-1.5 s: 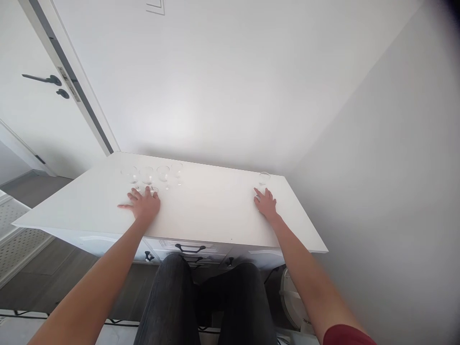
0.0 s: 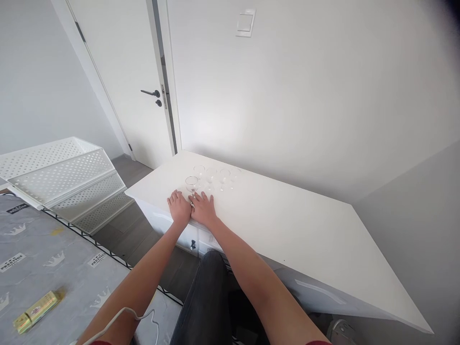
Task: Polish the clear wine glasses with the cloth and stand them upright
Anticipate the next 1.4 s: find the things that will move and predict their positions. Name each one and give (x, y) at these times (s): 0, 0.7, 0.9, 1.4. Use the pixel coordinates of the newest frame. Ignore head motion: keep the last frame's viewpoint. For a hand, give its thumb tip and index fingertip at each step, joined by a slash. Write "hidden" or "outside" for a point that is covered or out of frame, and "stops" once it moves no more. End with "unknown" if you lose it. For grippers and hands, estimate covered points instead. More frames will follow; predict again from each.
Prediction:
left hand: (184, 198)/(180, 193) (123, 271)/(126, 263) outside (132, 336)/outside
right hand: (191, 206)/(189, 196) (238, 212)/(236, 205) stops

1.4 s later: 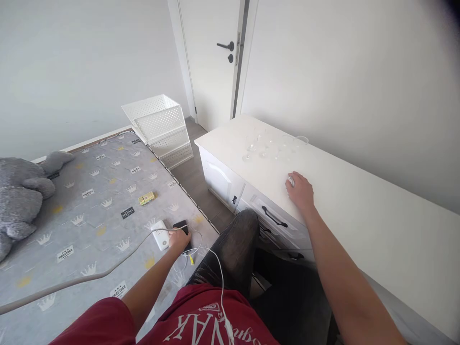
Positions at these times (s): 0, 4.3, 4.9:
light grey cloth: (291, 179) (343, 194) (363, 179)
small clear wine glass: (295, 148) (356, 179) (378, 180)
left hand: (186, 232)/(172, 229) (208, 197)/(209, 196) (371, 157)/(380, 170)
right hand: (287, 180)/(285, 174) (334, 187)/(330, 185) (355, 178)/(353, 178)

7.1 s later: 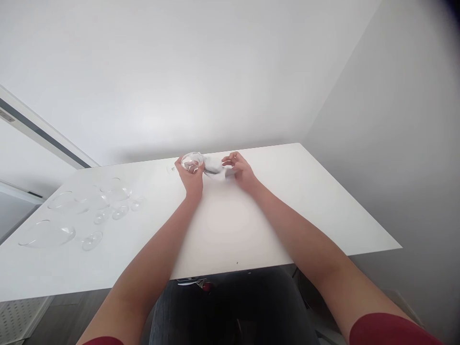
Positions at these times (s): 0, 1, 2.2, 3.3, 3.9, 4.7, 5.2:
light grey cloth: (214, 166) (229, 167) (220, 166) (243, 155) (230, 158) (237, 162) (234, 162)
small clear wine glass: (190, 164) (196, 160) (205, 165) (215, 158) (228, 165) (232, 168) (231, 168)
left hand: (204, 163)/(187, 157) (207, 165)/(192, 153) (215, 166)/(212, 159) (221, 168)/(220, 176) (228, 175)/(226, 184) (231, 177)/(230, 183) (230, 181)/(226, 186)
right hand: (231, 160)/(232, 162) (235, 154)/(237, 154) (222, 174)/(220, 152) (245, 150)/(250, 148) (223, 160)/(225, 149) (239, 153)/(236, 165) (230, 155)/(232, 158)

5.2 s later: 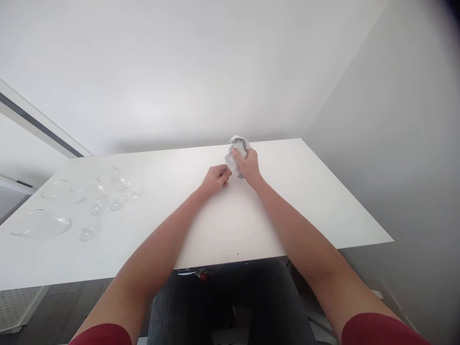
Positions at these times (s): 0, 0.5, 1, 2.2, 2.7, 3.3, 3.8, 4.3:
light grey cloth: (237, 154) (233, 154) (228, 153) (217, 175) (237, 154) (234, 160) (225, 163) (221, 175)
small clear wine glass: (234, 161) (230, 161) (225, 160) (212, 154) (200, 148) (218, 158) (208, 151) (218, 153)
left hand: (232, 174)/(227, 178) (231, 174)/(226, 177) (229, 171)/(224, 175) (208, 152)/(220, 153) (197, 149)/(206, 144) (229, 171)/(221, 150) (215, 155)/(208, 146) (224, 161)/(215, 147)

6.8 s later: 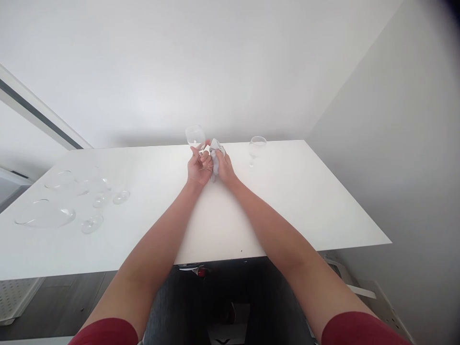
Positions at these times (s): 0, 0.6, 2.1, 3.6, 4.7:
light grey cloth: (216, 157) (214, 154) (198, 167) hidden (203, 160)
clear wine glass: (196, 140) (203, 158) (193, 166) (199, 155) (202, 164)
left hand: (191, 143)/(209, 141) (200, 166)/(198, 152) (181, 164)/(191, 163) (192, 155)/(194, 166) (201, 164)/(194, 169)
right hand: (217, 147)/(210, 148) (216, 152)/(216, 149) (204, 177)/(190, 155) unknown

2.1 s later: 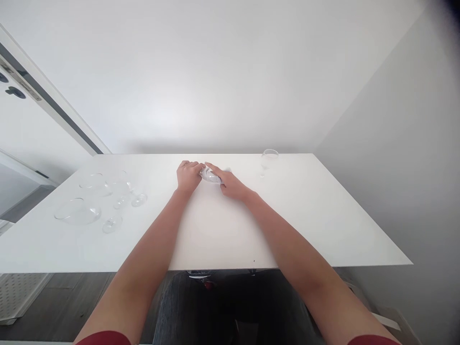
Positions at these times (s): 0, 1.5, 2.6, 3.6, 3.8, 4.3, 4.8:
light grey cloth: (213, 175) hidden (218, 169) (218, 164) (213, 172) (210, 179) (209, 175)
clear wine glass: (206, 173) (214, 164) (217, 172) (212, 176) (207, 180) (205, 166) (200, 163)
left hand: (195, 171)/(204, 171) (208, 163)/(209, 174) (216, 172)/(208, 177) (211, 163)/(207, 171) (210, 162)/(205, 165) (209, 162)/(210, 158) (203, 158)/(205, 155)

